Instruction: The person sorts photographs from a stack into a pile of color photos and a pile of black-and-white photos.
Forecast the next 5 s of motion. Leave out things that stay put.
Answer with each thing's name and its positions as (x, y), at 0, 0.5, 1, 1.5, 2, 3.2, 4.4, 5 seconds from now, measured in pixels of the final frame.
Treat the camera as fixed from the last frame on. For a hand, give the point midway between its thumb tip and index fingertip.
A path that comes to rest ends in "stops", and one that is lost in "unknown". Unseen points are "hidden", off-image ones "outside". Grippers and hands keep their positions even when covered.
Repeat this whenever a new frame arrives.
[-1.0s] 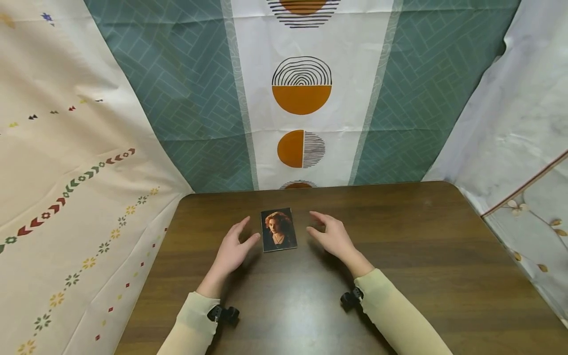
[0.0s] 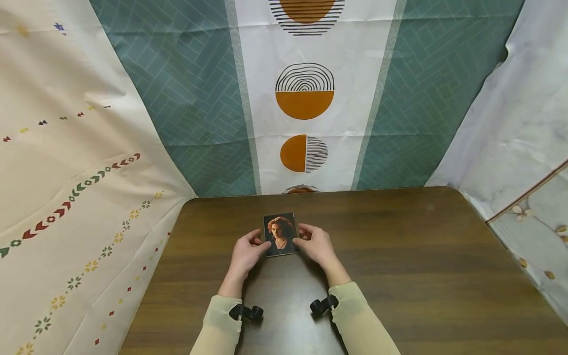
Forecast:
color portrait photo of a woman: (280, 235) (281, 234) (280, 234) (280, 233) (279, 230) (319, 225) (357, 223) (344, 214)
left hand: (262, 237) (264, 242) (266, 242) (265, 241) (264, 238) (305, 236) (343, 230) (333, 222)
right hand: (294, 234) (294, 238) (292, 239) (291, 238) (290, 236) (332, 231) (369, 230) (355, 219)

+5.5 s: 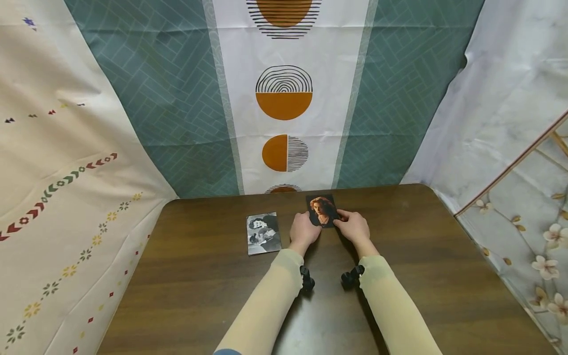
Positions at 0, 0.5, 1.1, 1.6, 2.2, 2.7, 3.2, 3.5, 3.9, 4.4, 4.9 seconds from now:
left hand: (314, 221) (313, 219) (313, 219) (309, 218) (285, 224) (262, 234) (249, 242) (246, 244) (249, 245) (250, 246) (247, 243)
right hand: (333, 216) (334, 215) (334, 213) (338, 214) (321, 223) (300, 233) (285, 241) (277, 241) (273, 241) stops

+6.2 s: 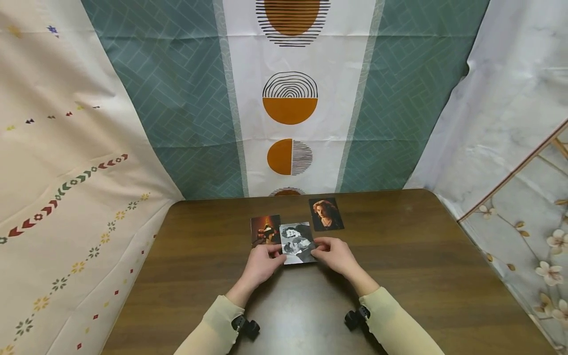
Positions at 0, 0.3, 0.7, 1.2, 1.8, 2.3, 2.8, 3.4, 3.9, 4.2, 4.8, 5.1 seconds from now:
black-and-white photo of a couple: (297, 243) (306, 248) (317, 253) (335, 256) stops
left hand: (282, 253) (290, 259) (300, 264) (319, 267) (321, 269) (321, 267) (321, 266) (320, 264) (305, 253) (295, 249) (264, 246) (254, 246)
right hand: (310, 247) (318, 253) (329, 259) (345, 260) (349, 260) (349, 260) (349, 260) (347, 254) (336, 247) (326, 245) (297, 241) (284, 243)

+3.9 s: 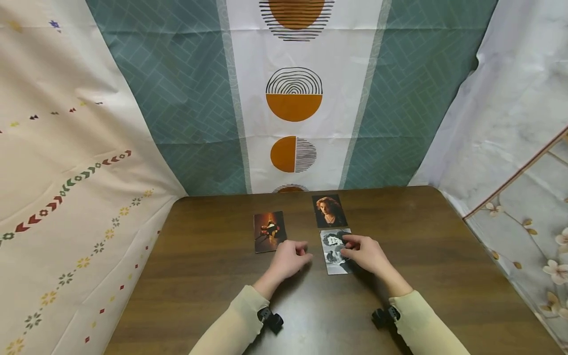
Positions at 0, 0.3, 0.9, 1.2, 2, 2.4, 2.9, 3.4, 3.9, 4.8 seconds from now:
left hand: (308, 250) (298, 246) (268, 243) (257, 243) (255, 242) stops
right hand: (339, 244) (330, 242) (300, 239) (288, 240) (279, 236) (278, 236) (279, 236) (280, 235) stops

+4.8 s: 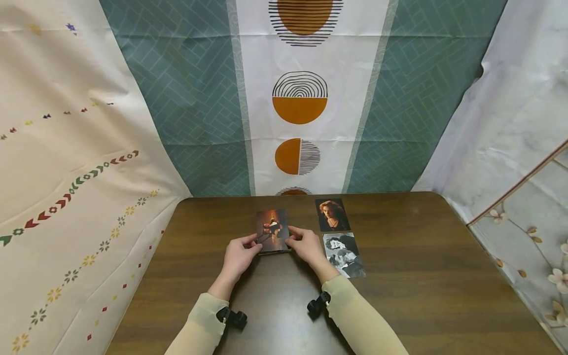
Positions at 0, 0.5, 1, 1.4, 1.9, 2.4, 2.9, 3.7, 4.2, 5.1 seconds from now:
dark orange-red color photo: (272, 230) (275, 227) (288, 221) (303, 222) (322, 221) (333, 217) stops
left hand: (256, 242) (259, 237) (273, 232) (289, 231) (306, 230) (317, 224) stops
right hand: (284, 234) (287, 231) (301, 227) (316, 228) (335, 229) (343, 224) (346, 217) stops

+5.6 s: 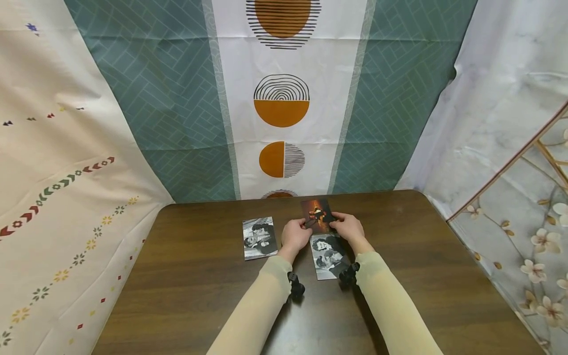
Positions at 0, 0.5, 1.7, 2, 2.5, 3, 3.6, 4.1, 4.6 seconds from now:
left hand: (305, 223) (307, 224) (307, 224) (305, 221) (293, 223) (262, 234) (245, 241) stops
right hand: (330, 218) (330, 219) (331, 218) (332, 217) (327, 217) (299, 227) (277, 237) (272, 242) (272, 241)

